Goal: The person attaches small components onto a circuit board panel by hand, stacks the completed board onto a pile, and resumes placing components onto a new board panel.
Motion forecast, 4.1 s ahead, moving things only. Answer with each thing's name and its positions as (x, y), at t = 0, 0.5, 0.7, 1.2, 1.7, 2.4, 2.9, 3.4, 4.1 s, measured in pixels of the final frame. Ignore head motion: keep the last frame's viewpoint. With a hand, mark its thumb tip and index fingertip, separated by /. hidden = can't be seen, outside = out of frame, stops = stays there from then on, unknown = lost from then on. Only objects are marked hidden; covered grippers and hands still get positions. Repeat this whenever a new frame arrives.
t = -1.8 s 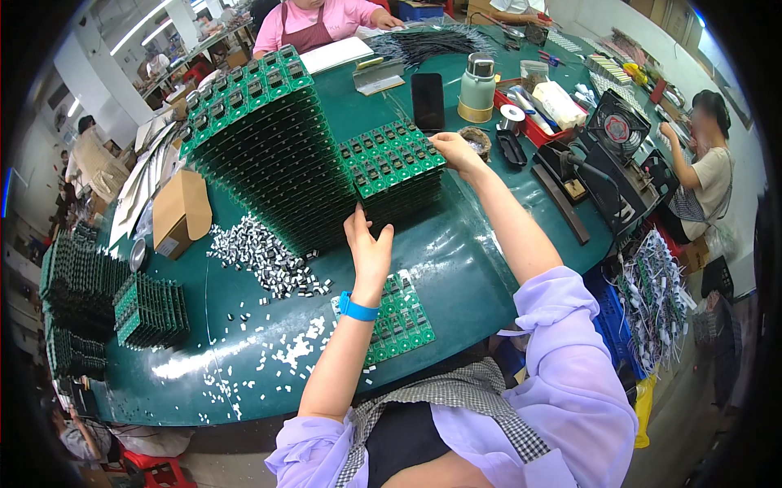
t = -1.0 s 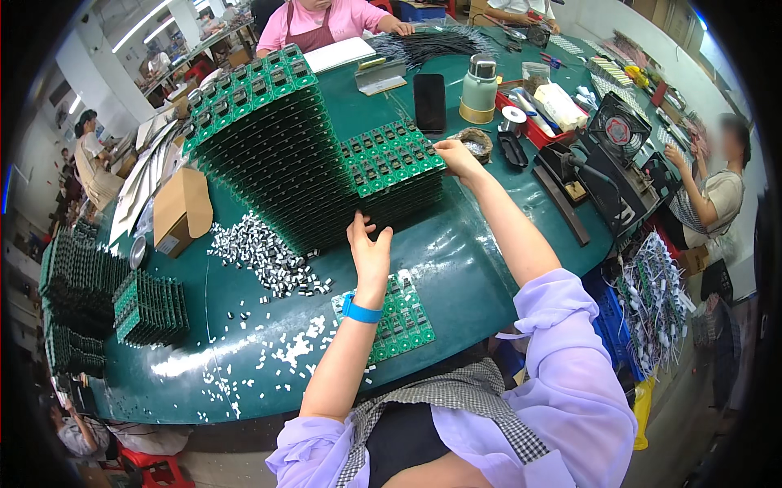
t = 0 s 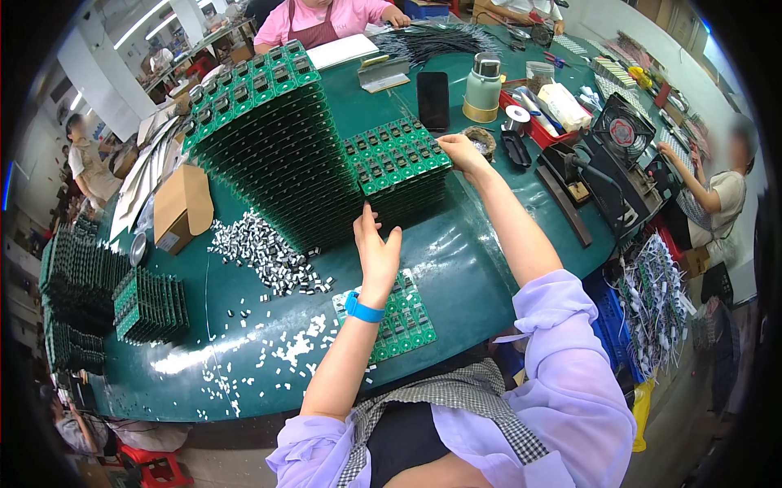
left hand: (396, 229)/(365, 203) (396, 228)/(365, 203) (394, 228)/(363, 202) (393, 227)/(360, 202) (396, 225)/(360, 195) (397, 224)/(362, 193) (387, 237)/(360, 211) (395, 236)/(366, 211) (394, 245)/(369, 224)
right hand: (430, 142)/(426, 145) (426, 144)/(425, 145) (425, 141)/(423, 141) (423, 144)/(421, 146) (429, 139)/(427, 137) (439, 142)/(440, 146) (462, 171)/(454, 149) (450, 186)/(448, 177) (458, 192)/(453, 172)

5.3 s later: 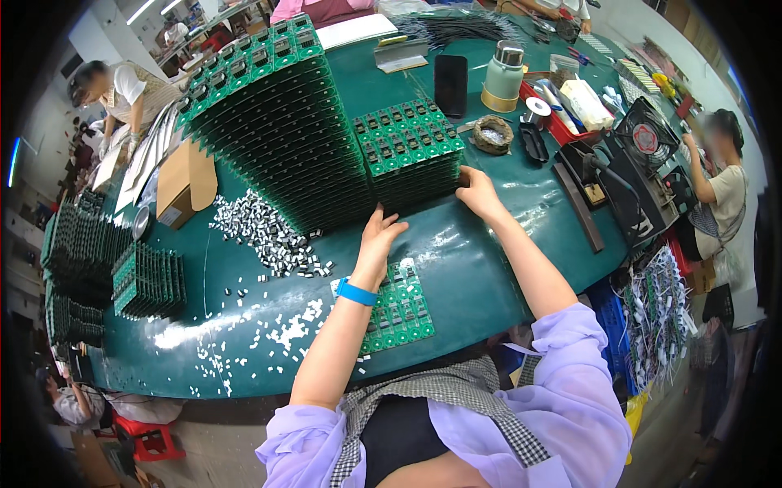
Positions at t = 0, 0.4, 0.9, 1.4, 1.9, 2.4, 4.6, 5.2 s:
short stack of green circuit board panels: (411, 151) (421, 148) (436, 147) (444, 146) (444, 144) (445, 143) (432, 146) (433, 153)
left hand: (405, 224)/(380, 205) (416, 222)/(391, 202) (419, 216)/(396, 190) unknown
right hand: (459, 190)/(457, 166) (469, 188)/(467, 164) (484, 180)/(479, 159) (491, 129)/(468, 131) (490, 132)/(464, 133) (485, 130)/(464, 129) (429, 179)/(427, 172) (434, 227)/(443, 226)

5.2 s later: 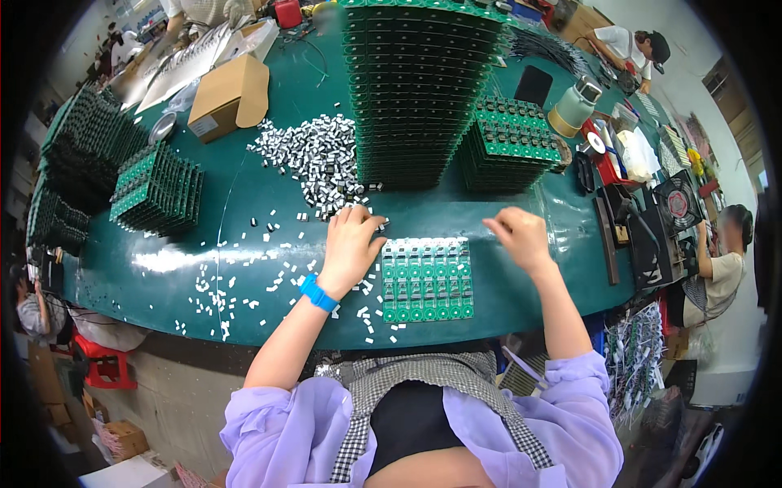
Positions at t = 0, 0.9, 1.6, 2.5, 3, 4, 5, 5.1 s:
small black and white component: hidden (405, 289) (407, 314) (399, 319) (404, 318) (392, 264) hidden hidden
left hand: (378, 237)/(382, 223) (395, 298)/(396, 288) (401, 323)/(398, 314) (390, 324)/(392, 315) (397, 324)/(397, 313) (349, 236)/(350, 229) (391, 302)/(387, 267) (389, 295)/(385, 267)
right hand: (492, 216)/(500, 218) (408, 298)/(410, 285) (407, 323)/(404, 310) (404, 324)/(402, 313) (407, 325)/(407, 315) (402, 268)/(399, 262) (402, 300)/(396, 289) (406, 298)/(400, 285)

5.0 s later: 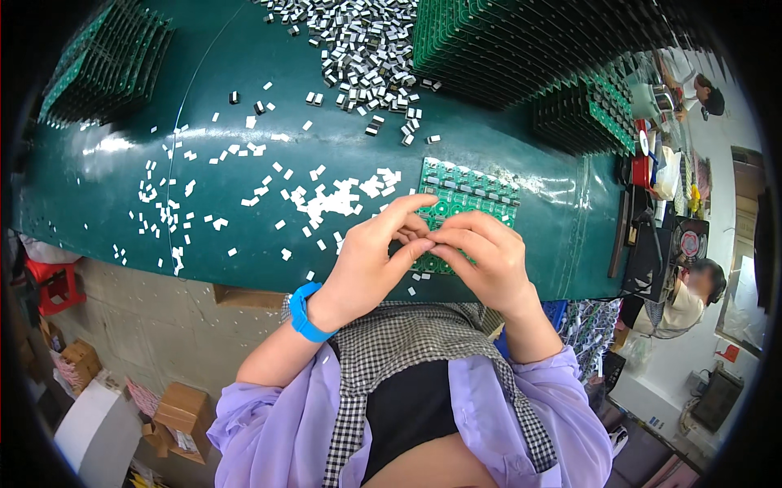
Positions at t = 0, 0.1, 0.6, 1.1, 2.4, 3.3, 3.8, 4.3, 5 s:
small black and white component: (430, 239) (438, 233) (447, 246) (451, 265) (445, 193) stops
small black and white component: hidden hidden hidden hidden hidden (450, 237) (457, 227) (467, 200) (460, 197)
left hand: (424, 244)/(431, 198) (428, 238)/(430, 198) (431, 249)/(433, 238) (432, 263)/(437, 255) (428, 138)/(431, 134) (436, 239)/(436, 231) (442, 233)/(447, 218) (406, 142)/(410, 129) (416, 217)/(422, 205)
right hand: (437, 245)/(438, 231) (442, 243)/(443, 227) (444, 252)/(450, 236) (448, 268)/(450, 254) (453, 202)/(452, 192) (446, 245)/(452, 226) (452, 239)/(455, 224) (474, 205)/(475, 195) (469, 207)/(465, 197)

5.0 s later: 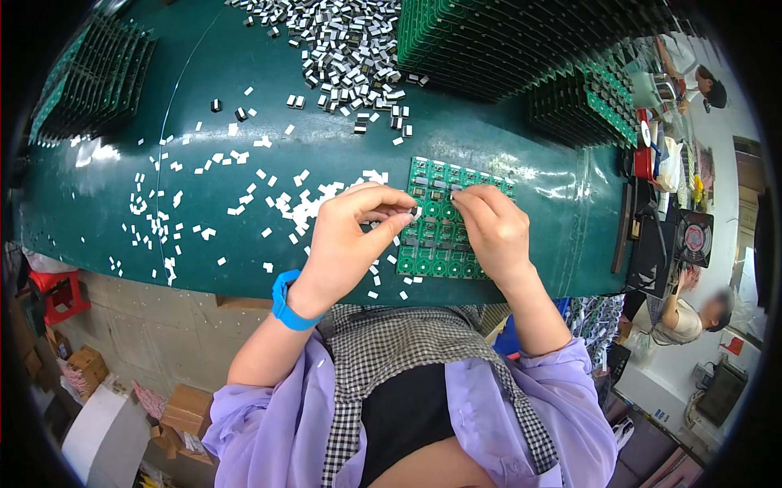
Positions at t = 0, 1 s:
small black and white component: (415, 211) (432, 232)
left hand: (406, 219)/(411, 206) (420, 239)/(421, 220)

